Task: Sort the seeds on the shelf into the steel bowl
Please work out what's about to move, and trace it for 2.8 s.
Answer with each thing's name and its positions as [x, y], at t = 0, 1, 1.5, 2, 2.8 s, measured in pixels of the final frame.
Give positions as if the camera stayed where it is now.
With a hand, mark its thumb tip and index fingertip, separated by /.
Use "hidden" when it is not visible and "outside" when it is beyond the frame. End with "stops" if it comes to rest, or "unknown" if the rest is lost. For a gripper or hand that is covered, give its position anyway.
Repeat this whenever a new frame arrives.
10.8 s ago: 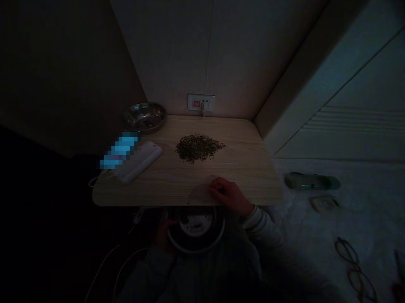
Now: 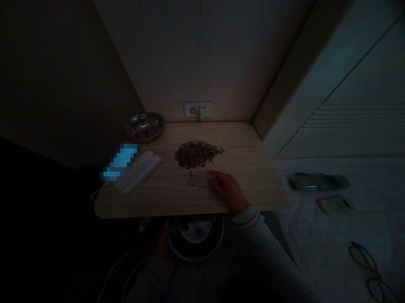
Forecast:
clear plastic scraper: [201, 179] [196, 183] [195, 186] [187, 192] [185, 204]
right hand: [212, 181]/[208, 174] [210, 186]/[203, 178] [207, 187]/[201, 180] [199, 192]/[192, 185] [197, 201]/[190, 195]

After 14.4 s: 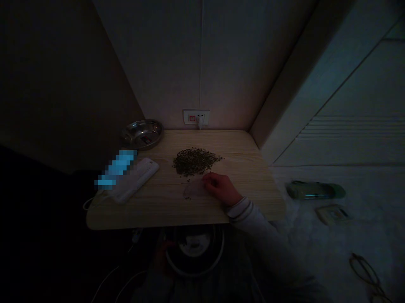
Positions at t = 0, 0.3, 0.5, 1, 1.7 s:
clear plastic scraper: [195, 188] [194, 191] [194, 191] [192, 197] [191, 195]
right hand: [206, 183]/[202, 181] [206, 186]/[202, 184] [206, 186]/[202, 184] [203, 191]/[199, 189] [203, 190]/[199, 188]

